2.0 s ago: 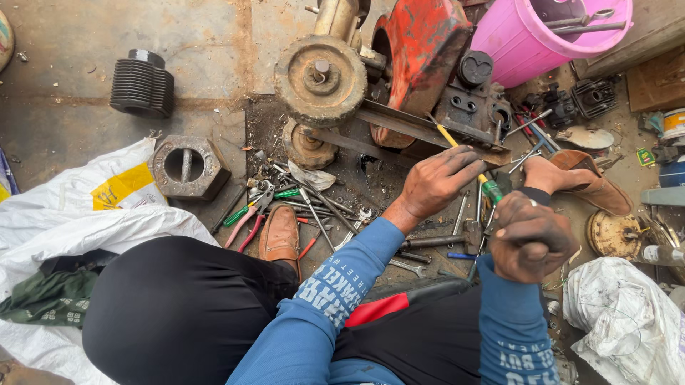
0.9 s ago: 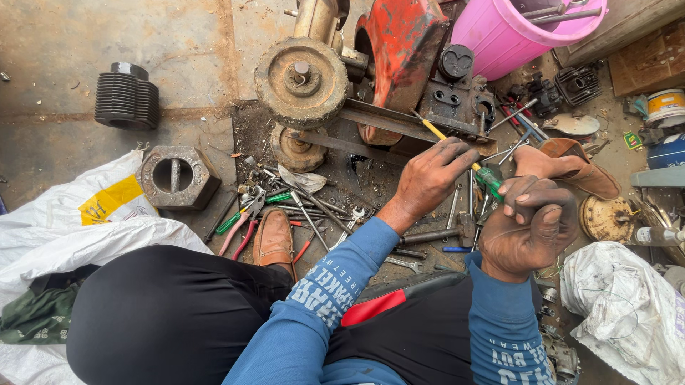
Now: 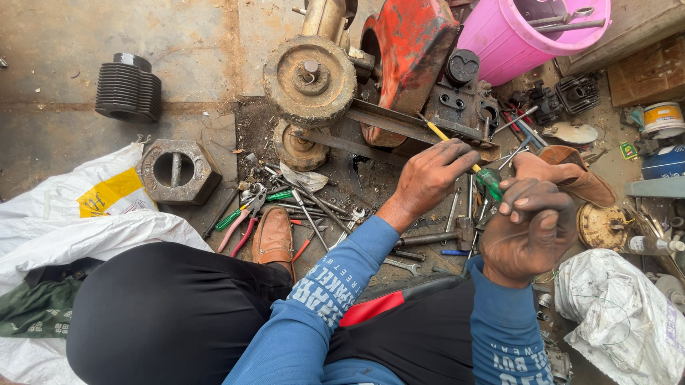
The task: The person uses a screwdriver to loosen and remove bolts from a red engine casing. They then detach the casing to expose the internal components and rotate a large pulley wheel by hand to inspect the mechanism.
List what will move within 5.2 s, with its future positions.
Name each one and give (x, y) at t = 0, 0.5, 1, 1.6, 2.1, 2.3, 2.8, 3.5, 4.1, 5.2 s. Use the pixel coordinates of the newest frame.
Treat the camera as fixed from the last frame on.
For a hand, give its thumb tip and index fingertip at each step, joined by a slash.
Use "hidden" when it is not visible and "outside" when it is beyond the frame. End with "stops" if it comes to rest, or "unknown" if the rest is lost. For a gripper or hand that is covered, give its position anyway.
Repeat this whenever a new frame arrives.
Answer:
right hand: (553, 220)/(520, 209) (581, 206)/(532, 198) (569, 226)/(531, 206) (549, 230)/(521, 204) (547, 205)/(517, 212) (529, 210)/(512, 216) (548, 213)/(513, 213) (535, 227)/(501, 219) (525, 249)/(501, 221) (572, 223)/(531, 218)

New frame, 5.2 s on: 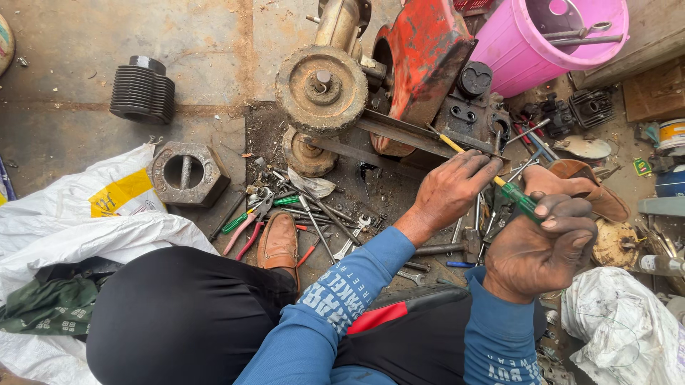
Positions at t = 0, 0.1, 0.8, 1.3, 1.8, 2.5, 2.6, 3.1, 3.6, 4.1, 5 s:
screwdriver with green handle and yellow shaft: (496, 179) (496, 179) (493, 177) (491, 179) (490, 179) (483, 181) (484, 181) (508, 173) (503, 173) (503, 174) (510, 181)
left hand: (481, 179)/(497, 158) (481, 178)/(496, 159) (478, 176)/(489, 160) (476, 175)/(489, 159) (476, 174)/(486, 161) (486, 188)/(499, 174) (486, 189)/(498, 174) (507, 183)/(520, 168) (500, 183)/(509, 173) (497, 182)/(509, 171) (494, 182)/(511, 161)
right hand: (588, 243)/(545, 235) (588, 241)/(544, 233) (576, 256)/(530, 245) (563, 257)/(529, 236) (552, 252)/(526, 227) (548, 249)/(520, 228) (555, 245)/(521, 224) (636, 229)/(574, 211) (612, 240)/(560, 218) (585, 247)/(561, 218) (612, 247)/(571, 231)

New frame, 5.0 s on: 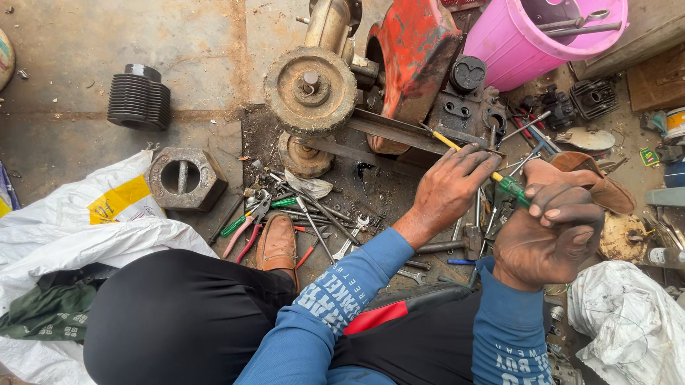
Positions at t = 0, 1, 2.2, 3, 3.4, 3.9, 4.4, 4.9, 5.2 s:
screwdriver with green handle and yellow shaft: (492, 174) (493, 171) (496, 177) (493, 176) (483, 173) (469, 178) (469, 176) (473, 174) (479, 178)
left hand: (480, 177)/(495, 155) (479, 170)/(492, 157) (482, 181)/(502, 158) (479, 181)/(498, 158) (480, 178)/(490, 157) (462, 177)/(472, 158) (461, 175)/(474, 159) (482, 194)/(505, 171) (488, 198)/(505, 170)
right hand: (589, 236)/(550, 222) (559, 203)/(548, 188) (556, 219)/(574, 203) (548, 221)/(574, 202) (532, 218)/(556, 201) (499, 218)/(517, 213) (524, 236)/(503, 221) (539, 222)/(521, 208) (546, 217)/(536, 208)

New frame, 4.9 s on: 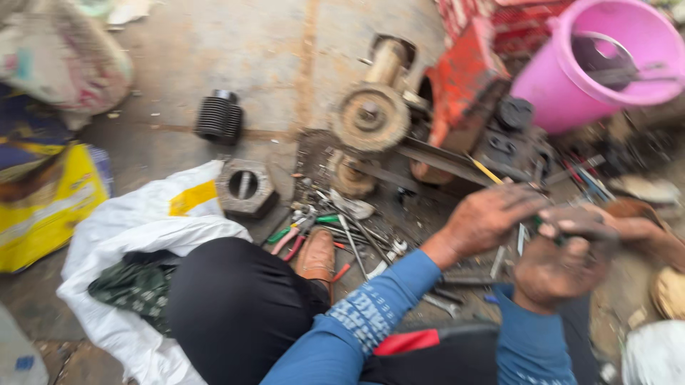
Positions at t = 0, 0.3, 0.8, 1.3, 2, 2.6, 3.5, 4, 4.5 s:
screwdriver with green handle and yellow shaft: (512, 198) (517, 202) (510, 197) (517, 205) (515, 207) (526, 206) (531, 198) (520, 203) (513, 202)
left hand: (520, 220)/(545, 198) (525, 224)/(545, 197) (460, 175)/(464, 179) (485, 171)/(495, 175) (483, 170)/(491, 171) (486, 171)/(494, 176) (487, 170)/(498, 173) (483, 169)/(494, 169) (485, 166)/(491, 171)
right hand: (578, 247)/(560, 234) (585, 242)/(575, 235) (567, 250)/(564, 238) (606, 250)/(590, 233) (583, 269)/(545, 258) (647, 237)/(598, 230) (656, 249)/(586, 253) (597, 262)/(562, 264) (579, 264)/(548, 266)

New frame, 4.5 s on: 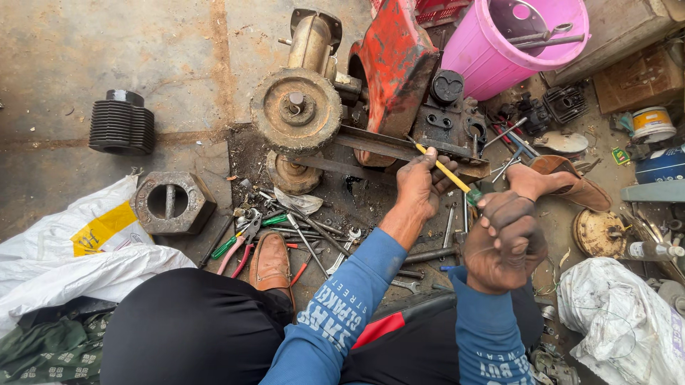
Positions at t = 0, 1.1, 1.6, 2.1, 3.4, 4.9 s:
right hand: (527, 245)/(500, 247) (531, 256)/(510, 240) (533, 250)/(514, 230) (525, 246)/(505, 237) (549, 240)/(505, 238) (542, 228)/(515, 218)

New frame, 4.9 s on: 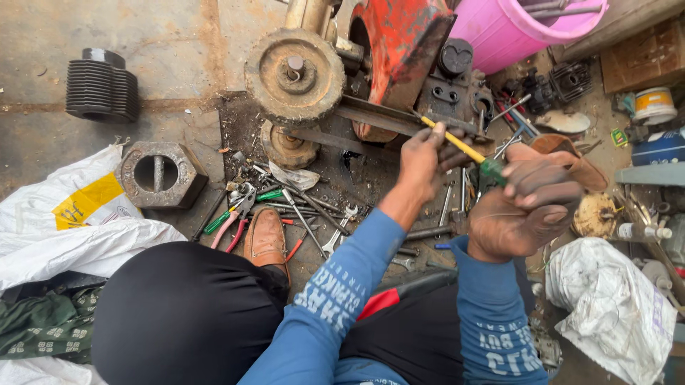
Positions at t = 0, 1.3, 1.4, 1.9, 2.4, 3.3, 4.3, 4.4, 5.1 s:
screwdriver with green handle and yellow shaft: (476, 157) (457, 163) (473, 178) (484, 168) (486, 166) (485, 165) (475, 160) stops
left hand: (438, 125)/(447, 125) (493, 193)/(487, 174) (490, 212)/(501, 182) (506, 191)/(506, 176) (504, 187)/(499, 176) (494, 186)/(502, 176) (501, 173)/(493, 165) (499, 174)/(492, 166) (500, 171)/(480, 167)
right hand: (558, 217)/(527, 204) (522, 245)/(500, 239) (554, 262)/(516, 252) (608, 245)/(553, 240) (599, 235)/(553, 225) (586, 220)/(540, 222) (536, 234)/(518, 210) (552, 240)/(525, 215) (547, 231)/(510, 217)

